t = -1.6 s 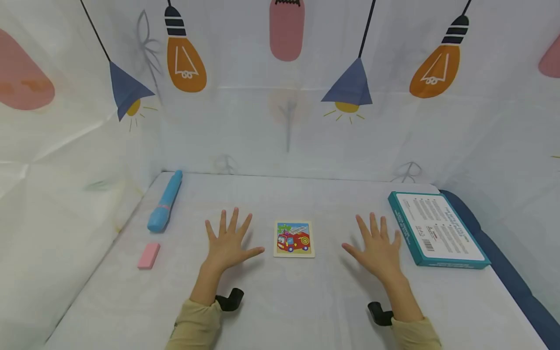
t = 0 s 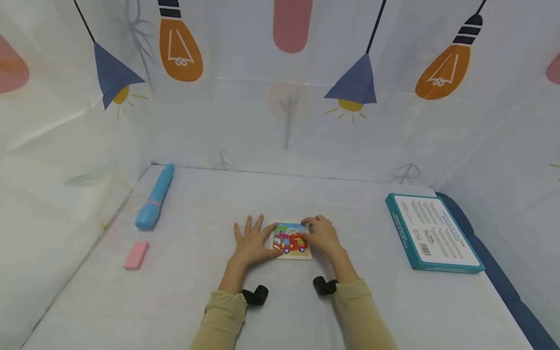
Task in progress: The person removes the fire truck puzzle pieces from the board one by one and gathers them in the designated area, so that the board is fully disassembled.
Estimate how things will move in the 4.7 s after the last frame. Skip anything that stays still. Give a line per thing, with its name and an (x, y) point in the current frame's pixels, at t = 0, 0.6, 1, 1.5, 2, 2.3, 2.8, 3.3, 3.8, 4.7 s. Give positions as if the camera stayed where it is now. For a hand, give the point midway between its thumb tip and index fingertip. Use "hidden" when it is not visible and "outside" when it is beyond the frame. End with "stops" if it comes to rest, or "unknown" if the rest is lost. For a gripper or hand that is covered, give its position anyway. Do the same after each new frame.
blue sky and ladder corner puzzle piece: (300, 229) (300, 228) (310, 226) (324, 226) (346, 227) (360, 227) (378, 230) (382, 232) stops
right hand: (301, 232) (302, 229) (313, 226) (328, 226) (350, 227) (365, 227) (383, 229) (388, 232) (375, 225) (328, 223)

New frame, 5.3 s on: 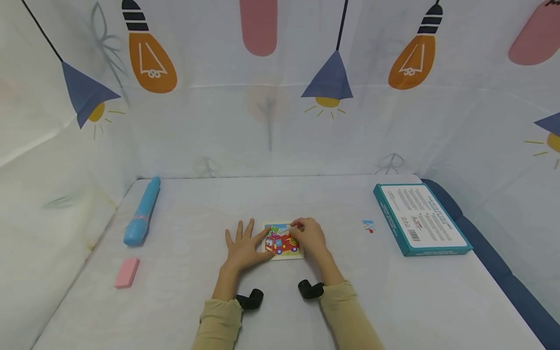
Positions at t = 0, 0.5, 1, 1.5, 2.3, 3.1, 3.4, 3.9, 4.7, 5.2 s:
sky and foliage edge puzzle piece: (283, 230) (283, 230) (280, 224) (296, 220) (326, 218) (344, 220) (349, 222) (353, 222) stops
right hand: (291, 231) (286, 233) (285, 225) (301, 220) (333, 219) (353, 222) (358, 223) (363, 223) (357, 217) (337, 215)

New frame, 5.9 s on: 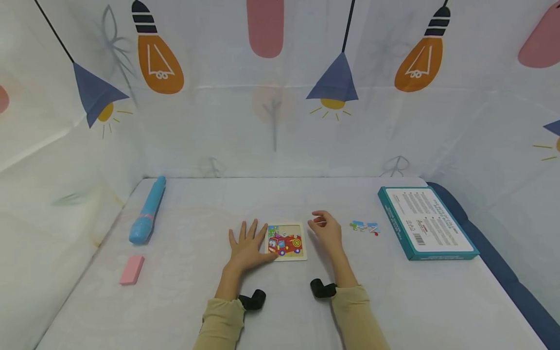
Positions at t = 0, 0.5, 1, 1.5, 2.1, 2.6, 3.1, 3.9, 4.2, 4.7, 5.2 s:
green tree corner puzzle piece: (274, 230) (274, 230) (273, 231) (275, 227) (299, 219) (317, 220) (326, 220) (343, 225) stops
right hand: (312, 219) (286, 231) (276, 237) (278, 229) (303, 218) (321, 219) (332, 219) (352, 224) (352, 224) (328, 220) (306, 229)

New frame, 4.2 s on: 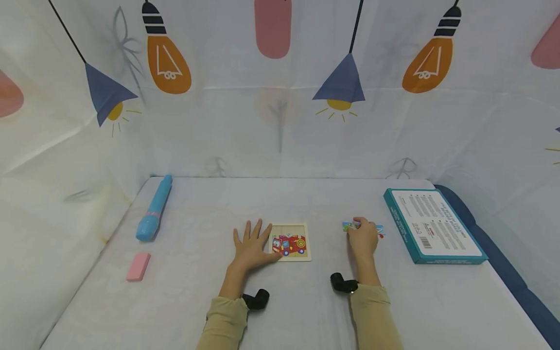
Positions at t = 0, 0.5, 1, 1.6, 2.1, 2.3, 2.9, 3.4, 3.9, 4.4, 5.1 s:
red and yellow hose reel puzzle piece: (300, 241) (300, 241) (300, 241) (300, 241) (299, 239) (299, 238) (319, 228) (344, 230) (359, 233) (376, 240) (377, 241)
left hand: (276, 243) (279, 243) (285, 248) stops
right hand: (357, 226) (333, 221) (310, 229) (300, 245) (301, 243) (302, 241) (320, 230) (349, 228) (368, 236) (385, 243) (373, 234)

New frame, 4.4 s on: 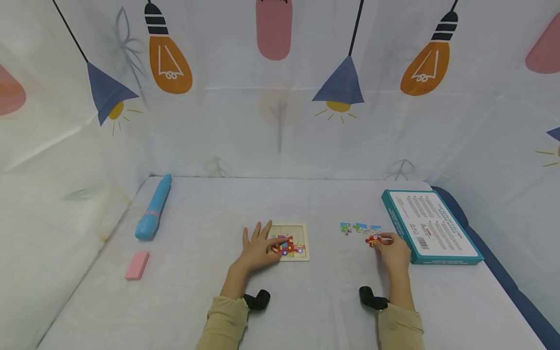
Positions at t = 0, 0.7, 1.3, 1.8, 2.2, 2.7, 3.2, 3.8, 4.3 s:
red truck body center puzzle piece: (289, 242) (289, 242) (289, 242) (289, 242) (289, 240) (291, 239) (327, 237) (360, 244) (360, 244)
right hand: (383, 243) (371, 234) (312, 235) (287, 242) (286, 243) (292, 235) (328, 235) (364, 244) (366, 240)

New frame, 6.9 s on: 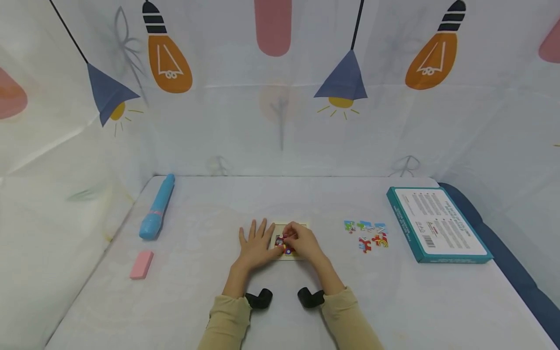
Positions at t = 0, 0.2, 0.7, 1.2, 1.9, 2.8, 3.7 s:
truck windshield puzzle piece: (281, 239) (282, 237) (309, 229) (343, 239) (351, 239) stops
right hand: (285, 239) (286, 237) (313, 230) (349, 241) (358, 240) (310, 246) (309, 244)

